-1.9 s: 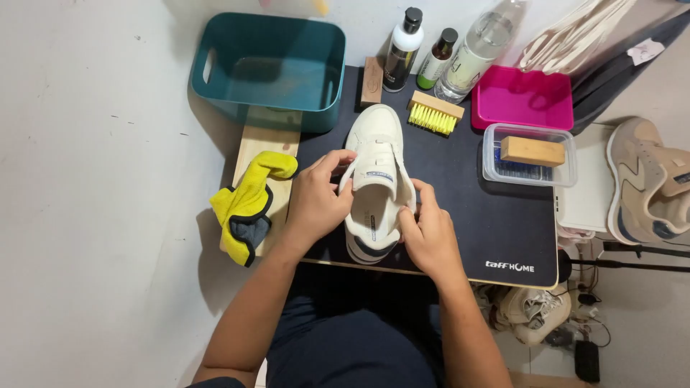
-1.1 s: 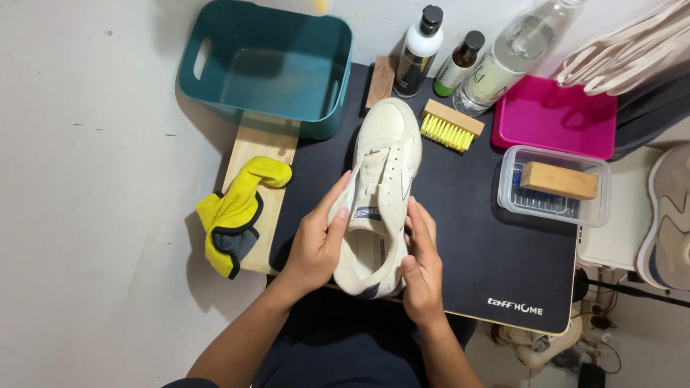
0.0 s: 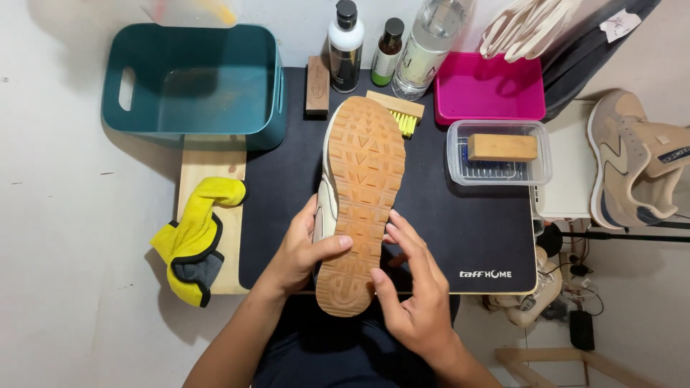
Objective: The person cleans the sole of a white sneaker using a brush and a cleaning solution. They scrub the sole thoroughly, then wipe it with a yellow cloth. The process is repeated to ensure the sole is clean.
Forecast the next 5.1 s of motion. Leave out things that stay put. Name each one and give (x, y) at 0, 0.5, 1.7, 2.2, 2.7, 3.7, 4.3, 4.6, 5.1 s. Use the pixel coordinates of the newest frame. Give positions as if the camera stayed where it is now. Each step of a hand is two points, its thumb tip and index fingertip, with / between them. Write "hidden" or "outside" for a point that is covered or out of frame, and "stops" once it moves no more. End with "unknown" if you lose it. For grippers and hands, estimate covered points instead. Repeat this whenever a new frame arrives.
white sneaker with tan rubber sole: (359, 203) (364, 208) (378, 217) (380, 215) (386, 213) (372, 209) (361, 188) stops
left hand: (349, 238)/(351, 192) (358, 241)/(356, 192) (362, 230)/(326, 186) (353, 235)/(341, 205) (388, 294)/(368, 228) (366, 277)/(329, 224) (350, 249)/(314, 196) (353, 251)/(315, 200) (358, 248)/(319, 197)
right hand: (378, 271)/(390, 230) outside (474, 157)/(499, 135) (478, 155)/(499, 135) (485, 150)/(510, 136) (482, 151)/(501, 133) (485, 149)/(507, 127) (496, 143)/(515, 126) (497, 151)/(515, 129)

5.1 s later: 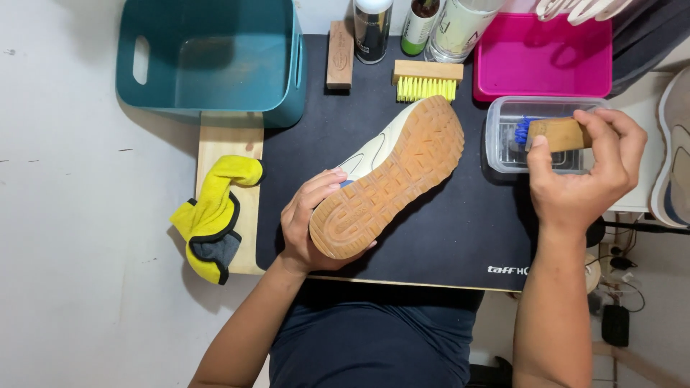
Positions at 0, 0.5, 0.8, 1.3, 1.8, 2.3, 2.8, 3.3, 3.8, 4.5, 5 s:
white sneaker with tan rubber sole: (388, 177) (384, 180) (382, 183) (379, 186) (378, 176) (382, 181) (383, 184) (379, 176) (369, 177) (396, 179) (400, 176)
wooden brush with blue bristles: (554, 134) (566, 138) (579, 137) (478, 188) (392, 209) (329, 287) (307, 314) (333, 265) (391, 182) (305, 304) (366, 252)
left hand: (376, 245)/(335, 187) (365, 242)/(334, 192) (364, 244)/(333, 193) (364, 247)/(331, 197) (369, 256)/(337, 201) (345, 244)/(336, 201) (317, 228)/(333, 203) (339, 240)/(330, 203) (360, 262)/(342, 207) (356, 240)/(348, 206) (352, 249)/(349, 208)
right hand: (548, 139)/(575, 114) (567, 145)/(590, 121) (600, 142)/(608, 110) (483, 212)/(486, 169) (365, 248)/(384, 203) (313, 318)/(327, 260) (302, 344)/(304, 283) (320, 289)/(332, 240) (366, 202)/(390, 168) (294, 334)/(299, 279) (348, 280)/(360, 245)

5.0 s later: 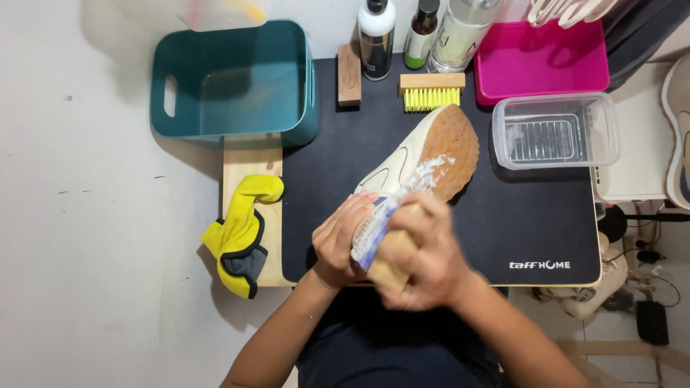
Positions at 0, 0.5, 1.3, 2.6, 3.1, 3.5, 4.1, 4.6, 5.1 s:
wooden brush with blue bristles: (392, 246) (447, 195) (460, 215) (399, 267) (409, 267) (371, 299) (419, 238) (408, 237) (363, 303)
left hand: (379, 244)/(372, 206) (398, 253)/(377, 206) (409, 239)/(368, 198) (397, 255)/(368, 206) (389, 243)/(364, 204) (367, 234)/(365, 206) (387, 246)/(367, 205) (380, 243)/(365, 206) (360, 225)/(360, 202)
right hand: (378, 272)/(386, 240) (419, 218)/(432, 190) (459, 236)/(450, 201) (382, 288)/(388, 256) (407, 319)/(401, 273) (364, 337)/(368, 291) (394, 268)/(405, 236) (389, 266)/(400, 232) (348, 329)/(348, 306)

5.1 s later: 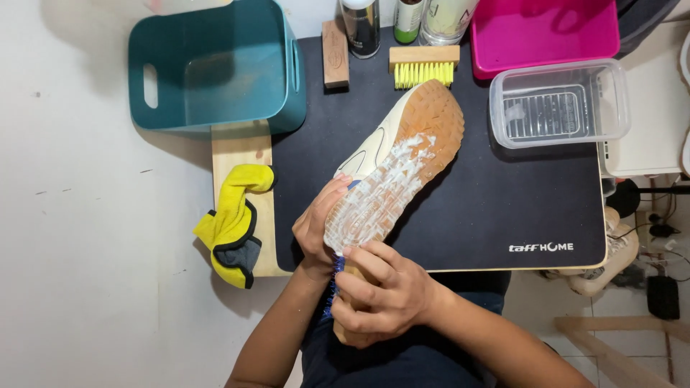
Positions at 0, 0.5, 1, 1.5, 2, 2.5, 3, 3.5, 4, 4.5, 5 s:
white sneaker with tan rubber sole: (396, 164) (397, 169) (397, 167) (396, 167) (396, 169) (396, 170) (399, 168) (399, 169) (398, 169) (406, 179) (394, 197)
wooden brush with blue bristles: (350, 300) (450, 233) (460, 220) (365, 277) (358, 280) (391, 241) (424, 197) (427, 189) (428, 195) (506, 217) (431, 210)
left hand: (345, 219)/(345, 194) (376, 242)/(347, 195) (377, 232)/(349, 192) (352, 231)/(348, 195) (366, 238)/(351, 198) (375, 239)/(353, 197) (368, 246)/(354, 197) (375, 241)/(359, 196) (379, 242)/(358, 196) (390, 243)/(358, 198) (397, 254)/(356, 213)
right hand: (335, 326)/(334, 303) (496, 243)/(445, 224) (522, 211)/(458, 206) (356, 319)/(361, 270) (347, 314)/(351, 270) (367, 272)/(376, 238) (398, 223)/(412, 195) (395, 216)/(412, 183) (409, 217)/(421, 183) (571, 229)/(511, 207) (397, 228)/(417, 198)

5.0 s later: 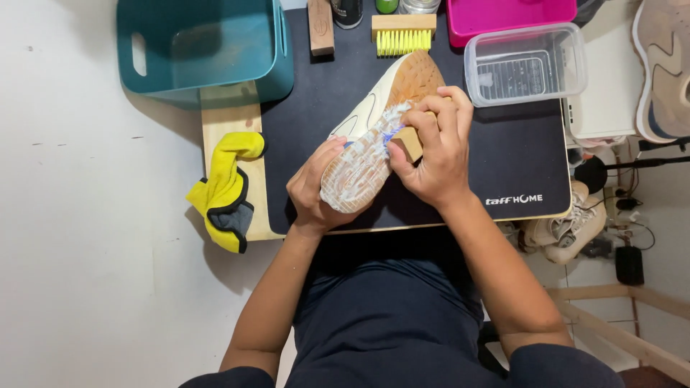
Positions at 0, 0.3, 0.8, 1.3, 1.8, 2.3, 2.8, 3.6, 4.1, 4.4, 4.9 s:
white sneaker with tan rubber sole: (377, 129) (380, 117) (373, 116) (377, 108) (383, 111) (378, 114) (377, 114) (379, 114) (382, 113) (373, 108) (382, 106)
wooden brush with blue bristles: (411, 137) (377, 179) (404, 138) (426, 138) (354, 219) (413, 152) (330, 211) (319, 212) (312, 210) (377, 138) (358, 173)
left hand: (382, 183)/(343, 147) (368, 176)/(340, 143) (361, 174)/(338, 137) (366, 170)/(341, 135) (347, 173)/(340, 139) (357, 183)/(338, 139) (329, 158)/(336, 142) (337, 167)/(336, 144) (339, 162)/(339, 146) (336, 175)/(340, 143) (339, 160)/(342, 142)
right hand: (380, 154)/(398, 129) (353, 209)/(365, 179) (376, 162)/(390, 137) (411, 150)/(421, 129) (341, 245)/(350, 212) (404, 162)/(410, 145) (316, 242)/(321, 214) (302, 219)/(316, 197) (290, 231)/(299, 208) (347, 151)/(361, 134) (332, 196)/(346, 173)

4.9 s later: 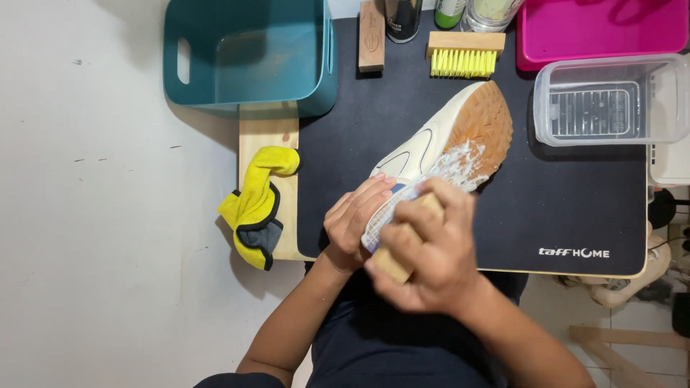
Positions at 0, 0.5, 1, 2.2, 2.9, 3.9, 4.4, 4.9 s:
wooden brush with blue bristles: (403, 239) (375, 290) (385, 290) (450, 227) (444, 241) (476, 190) (461, 211) (445, 221)
left hand: (383, 217)/(387, 195) (389, 217)/(391, 195) (389, 217)/(393, 195) (394, 220)/(395, 193) (400, 226)/(394, 192) (392, 229)/(390, 193) (408, 233)/(394, 191) (395, 227)/(394, 193)
right hand: (372, 263)/(389, 236) (349, 294)/(366, 265) (365, 307)/(380, 276) (410, 233)/(435, 216) (422, 255)/(437, 232) (446, 193)/(466, 187) (422, 229)/(467, 187) (422, 237)/(440, 211)

